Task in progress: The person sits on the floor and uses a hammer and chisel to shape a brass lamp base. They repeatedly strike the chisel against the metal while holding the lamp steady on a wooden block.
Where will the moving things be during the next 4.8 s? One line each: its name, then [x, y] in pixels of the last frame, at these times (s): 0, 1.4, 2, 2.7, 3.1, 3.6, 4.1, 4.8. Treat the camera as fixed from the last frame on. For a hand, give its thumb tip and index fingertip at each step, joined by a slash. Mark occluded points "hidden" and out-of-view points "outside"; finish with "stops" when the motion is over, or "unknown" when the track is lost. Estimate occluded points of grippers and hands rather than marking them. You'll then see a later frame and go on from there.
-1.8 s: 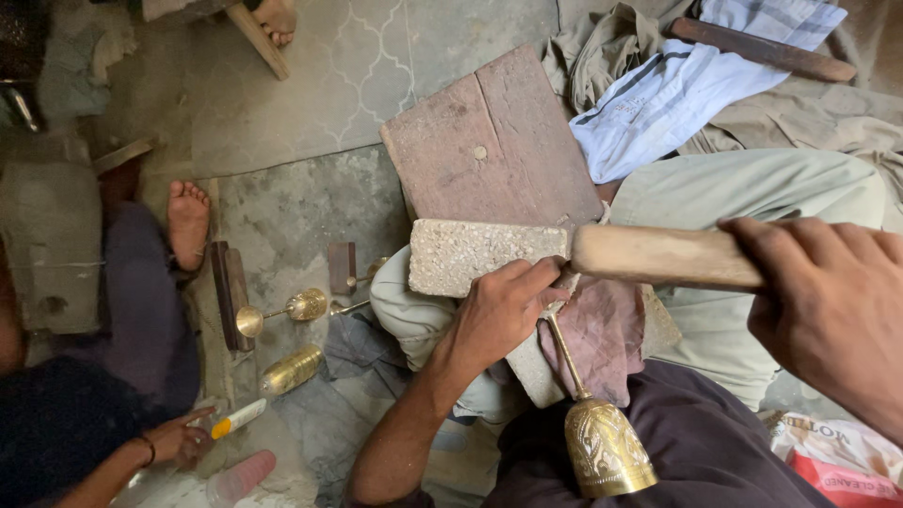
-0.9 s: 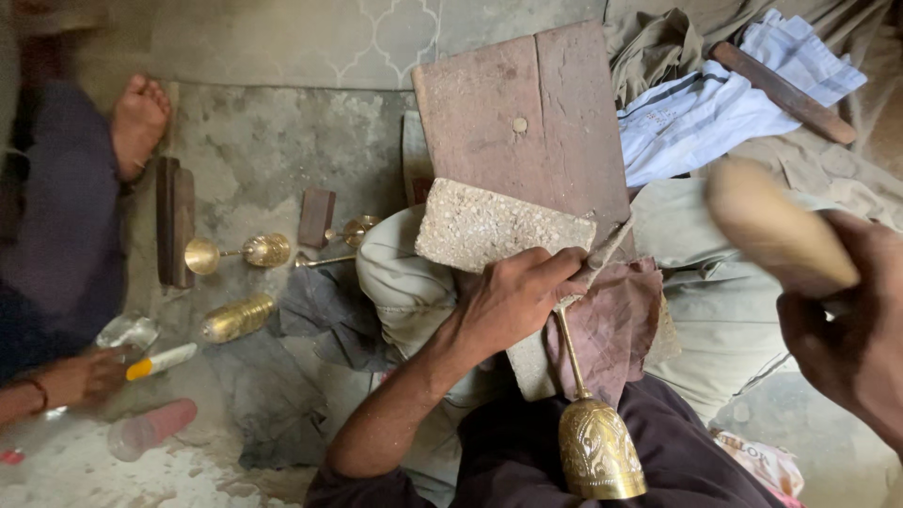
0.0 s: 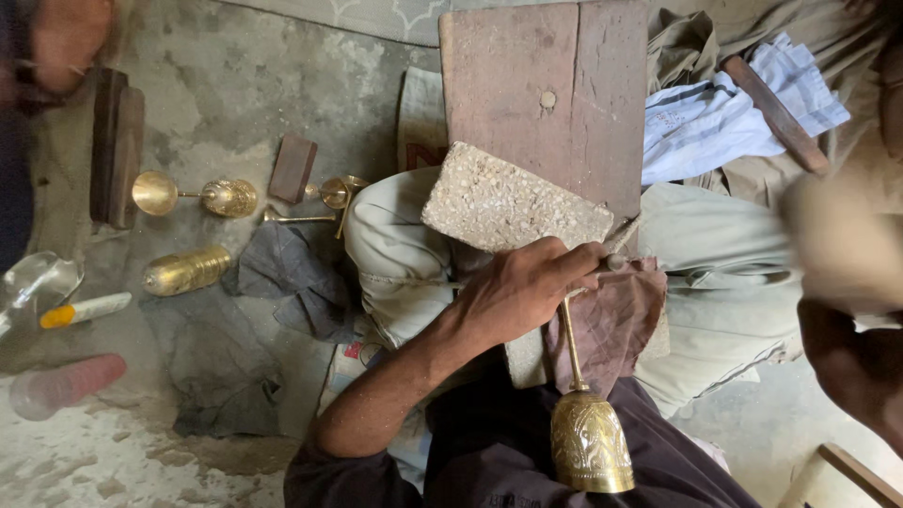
light wooden mallet stick: [854, 251] [792, 264] [729, 249] [740, 275] [699, 261] [632, 316] [656, 275] [642, 233]
small metal chisel: [607, 264] [568, 264] [573, 267] [578, 269] [529, 280] [535, 288] hidden hidden
left hand: [596, 288]/[598, 260] [584, 283]/[572, 256] [584, 285]/[578, 255] [572, 285]/[570, 264] [547, 287]/[527, 271] [545, 304]/[537, 291] [544, 311]/[532, 292] [543, 298]/[527, 279]
right hand: [815, 287]/[798, 228] [791, 279]/[799, 205] [783, 276]/[771, 212] [796, 300]/[780, 249] [762, 278]/[743, 202] [713, 286]/[649, 227] [714, 282]/[671, 223] [685, 239]/[675, 192]

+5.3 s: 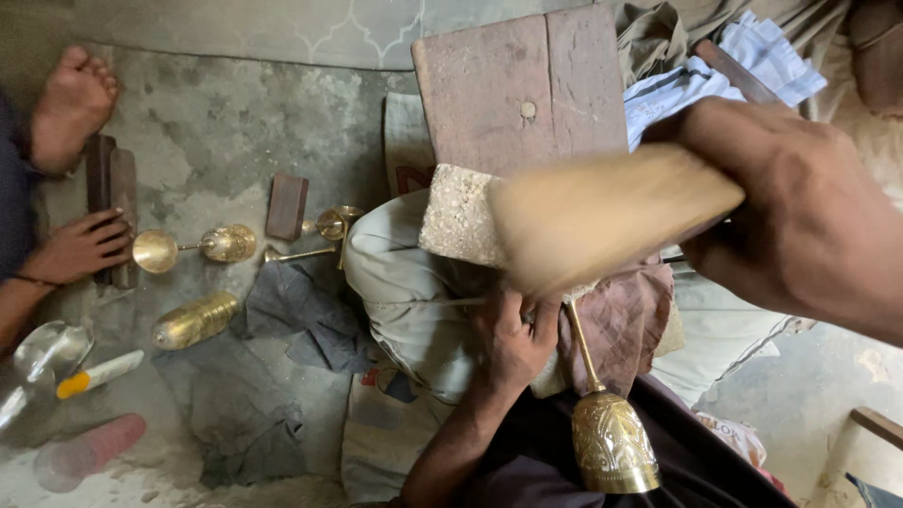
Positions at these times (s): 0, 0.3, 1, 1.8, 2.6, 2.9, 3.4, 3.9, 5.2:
light wooden mallet stick: [649, 205] [637, 213] [655, 223] [659, 294] [661, 425] [723, 275] [767, 228] [736, 220] [719, 193]
small metal chisel: hidden hidden hidden hidden [520, 262] [556, 261] hidden hidden [574, 262]
engraved brass goblet-shaped lamp base: [607, 419] [607, 419] [607, 419] [607, 419] [604, 404] [618, 401] stops
left hand: [556, 288]/[545, 280] [560, 288]/[546, 282] [563, 284]/[543, 301] [546, 288]/[532, 278] [548, 269]/[529, 250] [578, 267]/[561, 245] [558, 277]/[552, 260] [568, 272]/[561, 249] [590, 267]/[570, 257]
right hand: [694, 211]/[659, 154] [696, 218]/[664, 160] [682, 213]/[669, 174] [730, 322]/[691, 265] [662, 470]/[654, 421] [714, 336]/[731, 267] [781, 238]/[780, 177] [774, 237]/[748, 172] [754, 202]/[739, 161]

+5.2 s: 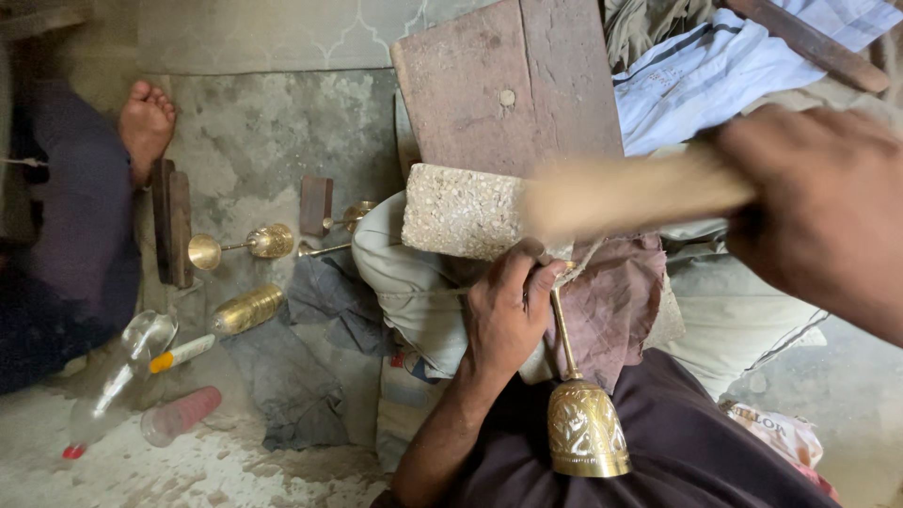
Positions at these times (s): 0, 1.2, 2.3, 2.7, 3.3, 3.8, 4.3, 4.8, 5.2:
light wooden mallet stick: [691, 186] [680, 198] [686, 209] [698, 236] [780, 276] [811, 284] [793, 287] [778, 278] [787, 256]
small metal chisel: [545, 260] hidden [548, 262] [563, 249] [591, 227] [624, 243] [625, 247] [618, 251] [619, 241]
left hand: [560, 265]/[541, 255] [557, 269]/[541, 251] [560, 270]/[544, 252] [556, 274]/[546, 254] [593, 256]/[588, 217] [603, 262]/[627, 230] [598, 260]/[617, 234] [590, 261]/[615, 236] [600, 264]/[608, 236]
right hand: [733, 197]/[712, 150] [741, 209]/[715, 138] [750, 232]/[715, 174] [766, 265]/[737, 209] [744, 317]/[798, 277] [758, 325]/[810, 277] [768, 312]/[801, 270] [773, 299]/[797, 252] [769, 301]/[782, 250]

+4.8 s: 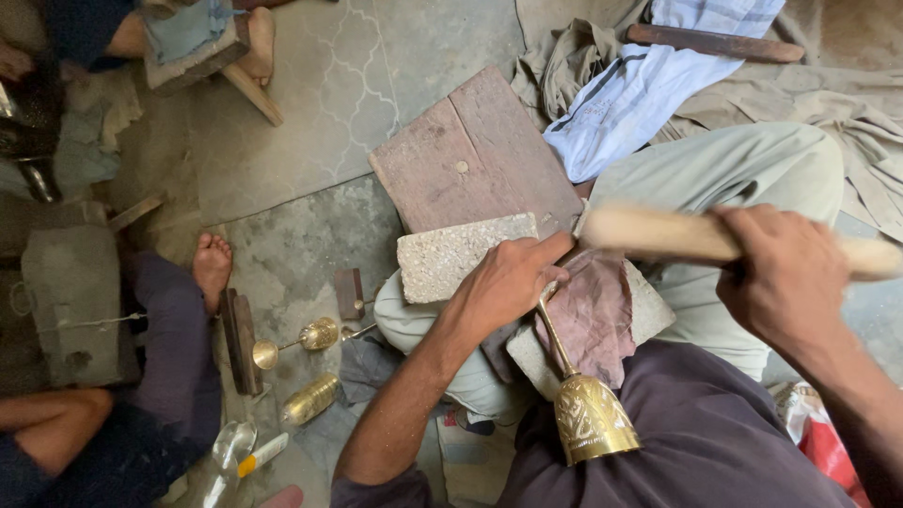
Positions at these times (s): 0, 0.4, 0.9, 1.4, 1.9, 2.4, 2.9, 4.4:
light wooden mallet stick: [727, 240] [725, 219] [748, 194] [727, 197] [702, 231] [700, 227] [755, 175] [637, 207]
small metal chisel: [573, 257] [569, 249] [567, 251] [565, 252] [561, 257] [561, 258] [561, 266] [543, 280]
left hand: [554, 273]/[564, 245] [562, 272]/[558, 247] [550, 272]/[558, 244] [549, 272]/[558, 245] [561, 275]/[559, 245] [556, 274]/[553, 244] [560, 288]/[555, 251] [555, 287]/[539, 257]
right hand: [734, 260]/[730, 213] [730, 262]/[718, 215] [724, 246]/[726, 193] [718, 241]/[714, 197] [722, 241]/[712, 205] [749, 242]/[717, 199] [749, 204]/[747, 174] [688, 205]/[647, 167]

